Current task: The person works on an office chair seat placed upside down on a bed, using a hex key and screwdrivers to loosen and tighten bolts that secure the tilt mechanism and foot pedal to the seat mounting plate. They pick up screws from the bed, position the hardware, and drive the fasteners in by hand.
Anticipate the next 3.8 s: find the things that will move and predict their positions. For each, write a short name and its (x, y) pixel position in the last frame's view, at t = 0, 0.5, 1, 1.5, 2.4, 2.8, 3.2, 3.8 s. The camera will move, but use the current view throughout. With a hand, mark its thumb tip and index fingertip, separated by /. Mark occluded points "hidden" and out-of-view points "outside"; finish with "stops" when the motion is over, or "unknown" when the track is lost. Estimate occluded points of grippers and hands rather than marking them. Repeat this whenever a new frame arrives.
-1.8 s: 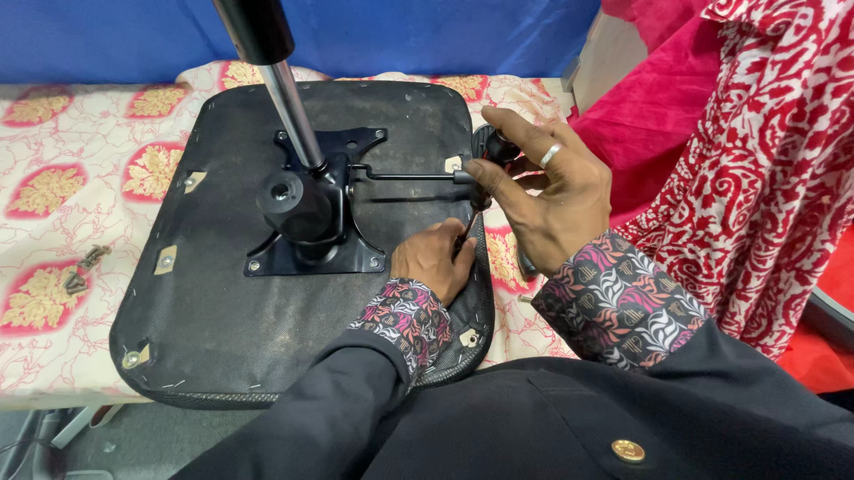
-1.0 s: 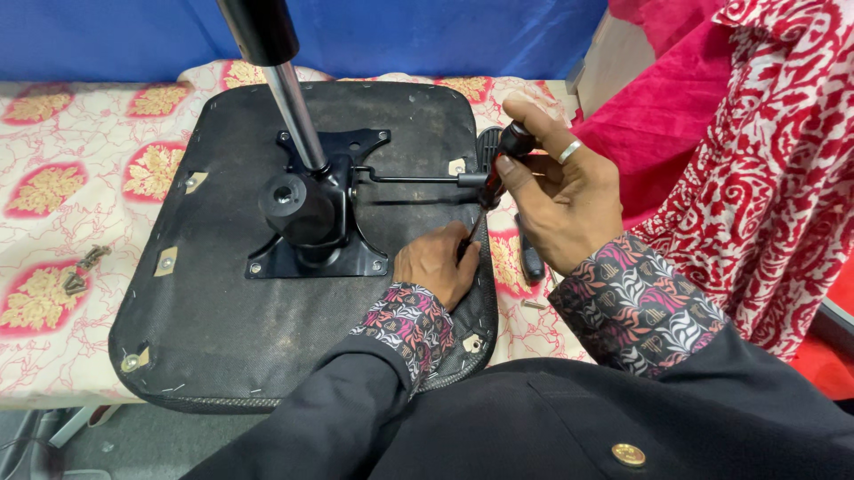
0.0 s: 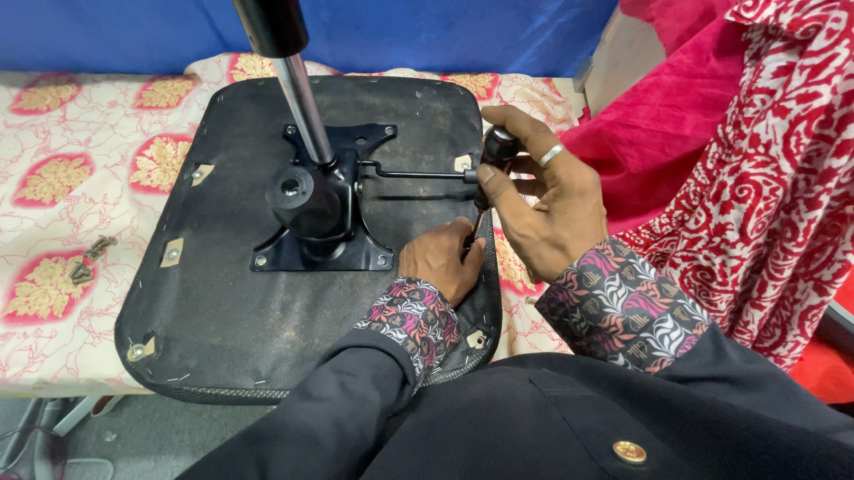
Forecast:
right hand: (483, 176)/(488, 114) (493, 171)/(497, 105) (494, 162)/(506, 101) (490, 158)/(501, 101) (495, 163)/(500, 104) (493, 166)/(502, 100) (483, 169)/(500, 112) (478, 176)/(488, 116)

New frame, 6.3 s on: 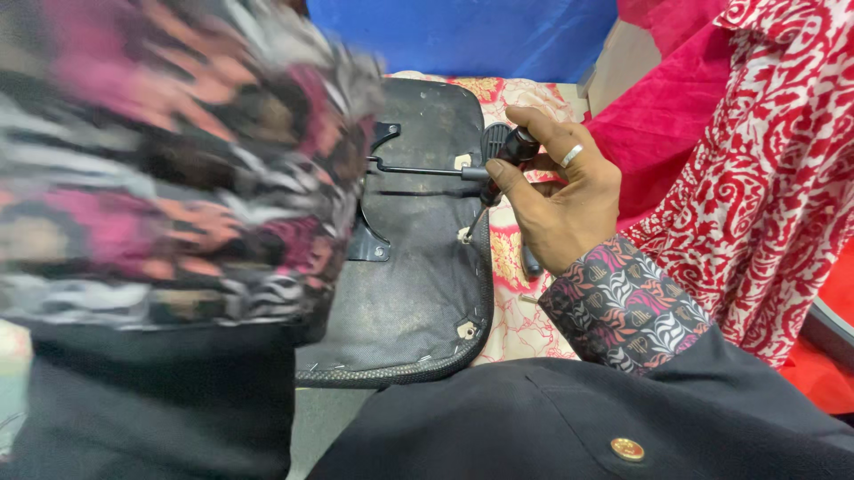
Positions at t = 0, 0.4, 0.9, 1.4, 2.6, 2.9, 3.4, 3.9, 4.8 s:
right hand: (496, 169)/(512, 112) (498, 164)/(516, 105) (500, 164)/(520, 106) (497, 167)/(512, 110) (492, 158)/(506, 108) (503, 161)/(501, 106) (493, 164)/(503, 112) (503, 184)/(512, 123) (485, 189)/(488, 126)

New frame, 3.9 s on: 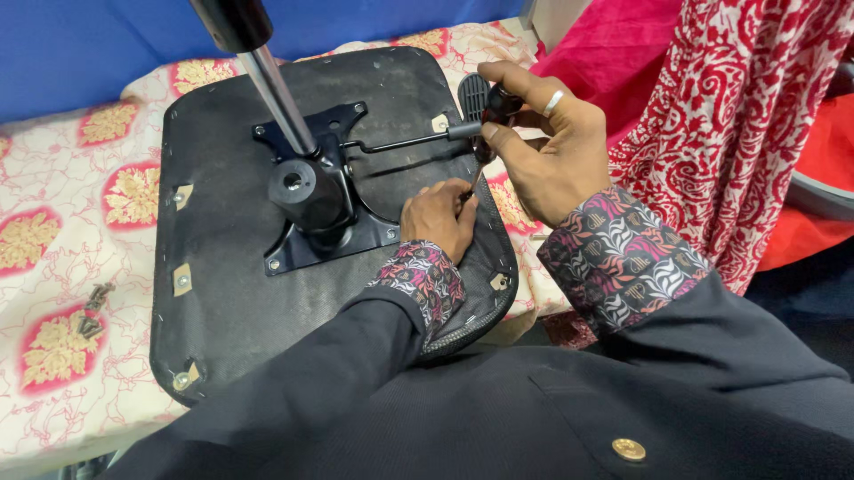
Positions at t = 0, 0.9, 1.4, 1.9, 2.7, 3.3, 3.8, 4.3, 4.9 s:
black and red screwdriver: (488, 140) (479, 136) (482, 129) (469, 138) (474, 137) (476, 137) (480, 140) (487, 133) (486, 136)
right hand: (490, 134)/(486, 70) (474, 143)/(464, 78) (478, 115)/(474, 60) (450, 136)/(445, 84) (458, 128)/(457, 74) (463, 125)/(460, 75) (465, 127)/(469, 79) (483, 120)/(485, 64) (476, 125)/(483, 69)

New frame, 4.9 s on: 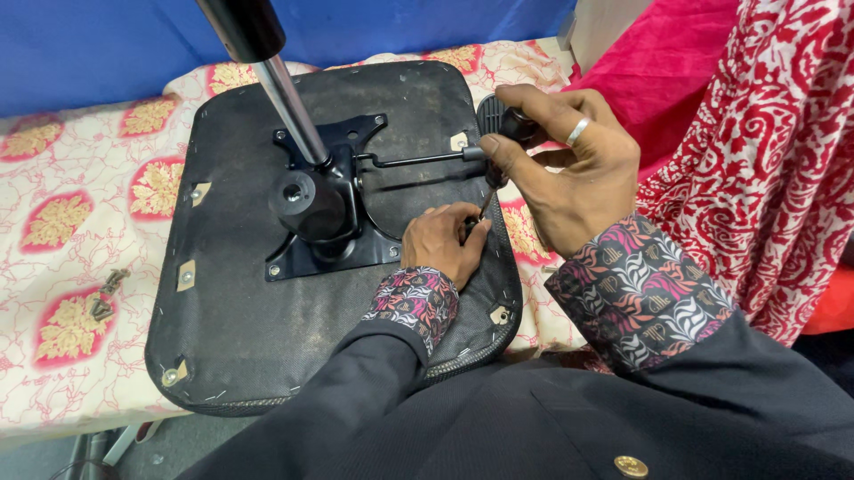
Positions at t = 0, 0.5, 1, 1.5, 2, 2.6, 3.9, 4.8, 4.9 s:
black and red screwdriver: (502, 160) (499, 161) (495, 159) (505, 159) (507, 155) (493, 153) (485, 155) (497, 148) (499, 149)
right hand: (493, 147)/(504, 90) (489, 147)/(501, 92) (481, 144)/(495, 95) (493, 139)/(506, 90) (502, 140)/(512, 81) (483, 148)/(484, 88) (480, 144)/(464, 89) (493, 135)/(498, 72) (489, 134)/(500, 72)

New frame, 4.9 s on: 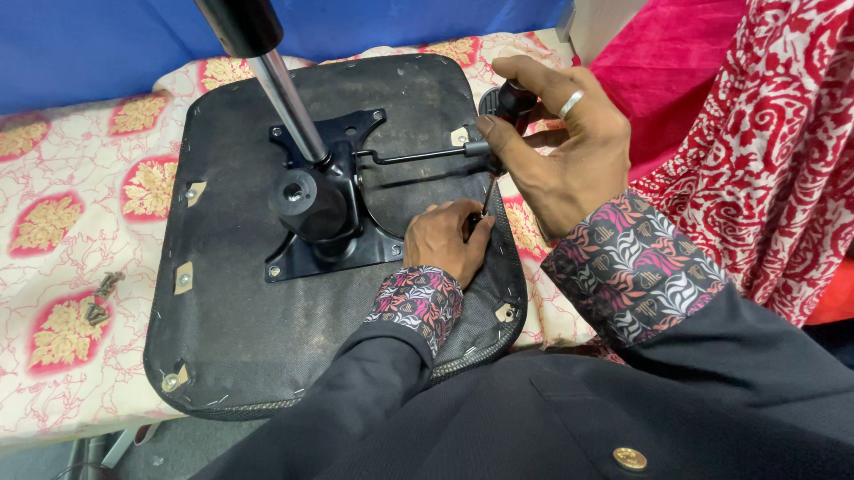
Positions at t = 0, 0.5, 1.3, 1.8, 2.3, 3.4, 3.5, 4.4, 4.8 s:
right hand: (491, 128)/(502, 65) (486, 125)/(491, 64) (491, 122)/(503, 60) (495, 118)/(502, 52) (480, 136)/(486, 78) (497, 127)/(515, 74) (504, 127)/(518, 71) (481, 142)/(484, 74) (492, 139)/(499, 73)

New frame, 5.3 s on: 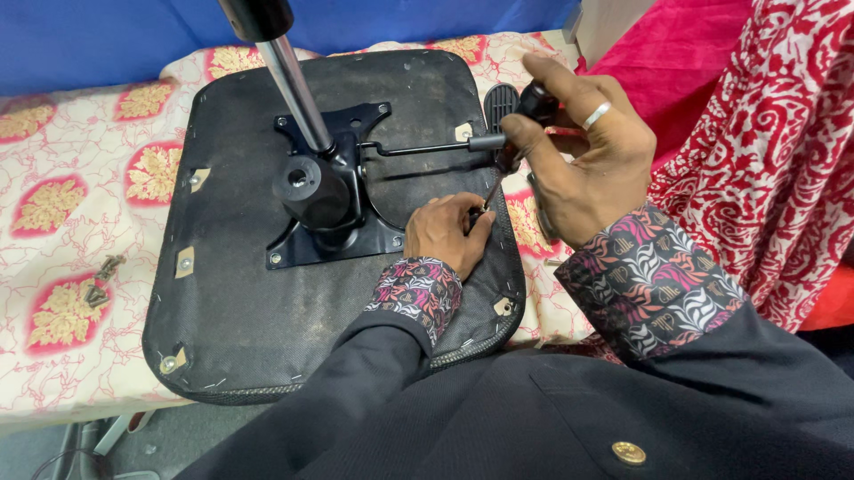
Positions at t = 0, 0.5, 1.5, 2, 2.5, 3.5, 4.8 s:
black and red screwdriver: (516, 144) (527, 141) (532, 149) (514, 145) (505, 141) (507, 143) (498, 147)
right hand: (510, 126)/(531, 59) (537, 123)/(563, 50) (531, 131)/(576, 61) (509, 136)/(529, 65) (500, 126)/(510, 59) (506, 132)/(519, 60) (495, 138)/(501, 75)

